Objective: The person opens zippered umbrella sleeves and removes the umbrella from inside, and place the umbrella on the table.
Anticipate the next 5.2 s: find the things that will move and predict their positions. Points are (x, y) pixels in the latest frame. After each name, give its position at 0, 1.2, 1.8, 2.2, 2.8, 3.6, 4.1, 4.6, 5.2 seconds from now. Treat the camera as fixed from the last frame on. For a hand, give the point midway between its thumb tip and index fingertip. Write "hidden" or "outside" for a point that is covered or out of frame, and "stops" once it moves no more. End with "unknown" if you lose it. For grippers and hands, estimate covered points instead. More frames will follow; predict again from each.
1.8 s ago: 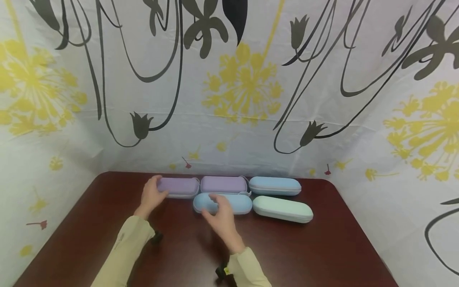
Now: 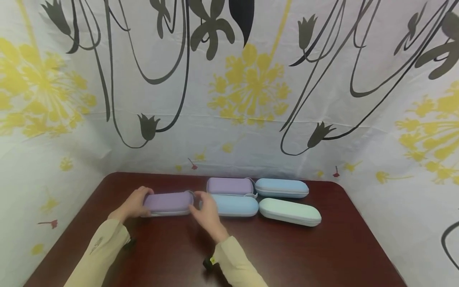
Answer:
purple zippered umbrella case: (169, 203) (158, 234) (170, 242) (196, 249) (221, 256) stops
left hand: (155, 205) (143, 234) (156, 242) (181, 249) (203, 253) stops
right hand: (196, 200) (184, 232) (197, 241) (222, 249) (248, 256) (251, 246) (251, 249) (251, 250) (254, 247)

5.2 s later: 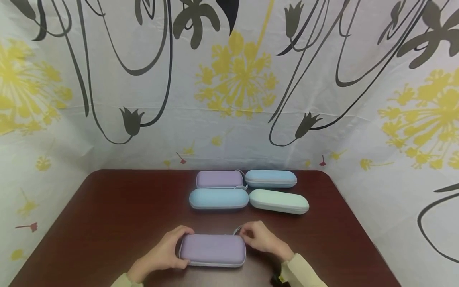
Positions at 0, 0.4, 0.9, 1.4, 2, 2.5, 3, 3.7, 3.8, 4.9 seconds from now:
purple zippered umbrella case: (212, 250) (212, 250) (212, 251) (213, 251) (212, 247) (213, 248) (212, 251) (214, 257) (214, 260) (214, 264)
left hand: (195, 248) (195, 249) (196, 250) (196, 250) (195, 251) (197, 255) (196, 260) (202, 275) (203, 278) unknown
right hand: (245, 237) (252, 242) (254, 248) (255, 252) (253, 258) (244, 261) (244, 259) (242, 262) (241, 263) (236, 274)

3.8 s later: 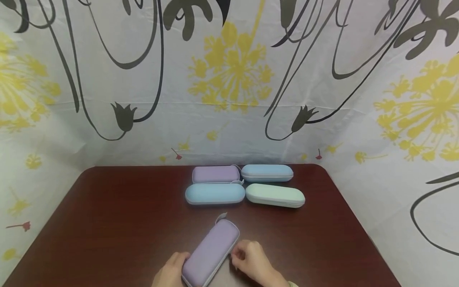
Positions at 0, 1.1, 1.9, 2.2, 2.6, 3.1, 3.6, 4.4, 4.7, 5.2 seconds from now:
purple zippered umbrella case: (211, 254) (211, 258) (210, 256) (211, 256) (211, 255) (209, 251) (209, 246) (210, 246) (211, 245) (209, 238)
right hand: (237, 257) (233, 267) (232, 267) (235, 263) (239, 261) (247, 259) (250, 251) (252, 247) (253, 246) (250, 250)

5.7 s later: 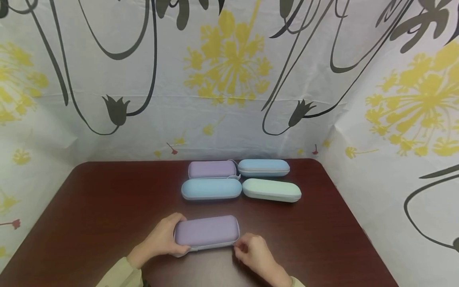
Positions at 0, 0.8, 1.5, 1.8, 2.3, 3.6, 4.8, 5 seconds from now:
purple zippered umbrella case: (207, 233) (207, 232) (207, 232) (207, 233) (207, 231) (206, 242) (196, 243) (194, 242)
left hand: (192, 236) (192, 236) (192, 236) (192, 235) (186, 230) (204, 214) (190, 231) (188, 232)
right hand: (240, 249) (225, 253) (206, 256) (210, 245) (235, 230) (229, 248) (212, 227) (208, 225)

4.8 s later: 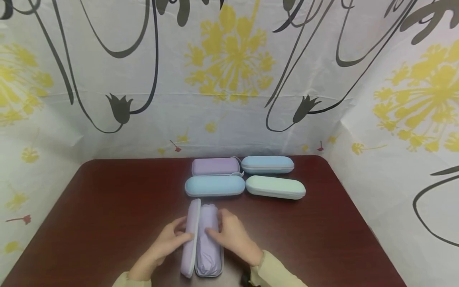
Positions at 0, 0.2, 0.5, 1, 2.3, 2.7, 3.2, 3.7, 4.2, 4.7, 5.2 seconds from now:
purple zippered umbrella case: (200, 239) (198, 239) (197, 238) (196, 238) (189, 239) (161, 239) (111, 245) (69, 255) (65, 256) stops
folded purple umbrella: (209, 240) (208, 240) (208, 238) (208, 237) (239, 229) (270, 235) (311, 244) (333, 248) stops
left hand: (194, 227) (191, 228) (191, 229) (192, 229) (179, 230) (150, 231) (100, 236) (70, 242) (69, 246) (69, 247) (67, 241)
right hand: (216, 223) (211, 222) (208, 222) (206, 219) (239, 210) (270, 216) (311, 224) (332, 230) (336, 231) (335, 230) (333, 229)

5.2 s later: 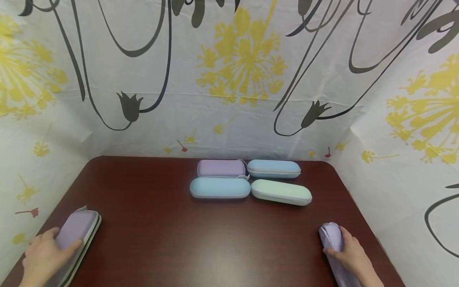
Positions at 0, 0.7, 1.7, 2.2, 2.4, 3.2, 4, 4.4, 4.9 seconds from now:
blue zippered umbrella case: (220, 188) (220, 188) (220, 188) (220, 187) (219, 188) (214, 191) (209, 207) (213, 212) (214, 213)
left hand: (73, 235) (142, 209) (194, 190) (199, 186) (199, 186) (197, 189) (191, 205) (193, 210) (197, 207)
right hand: (339, 238) (301, 214) (255, 187) (245, 182) (243, 183) (235, 191) (233, 206) (236, 212) (248, 206)

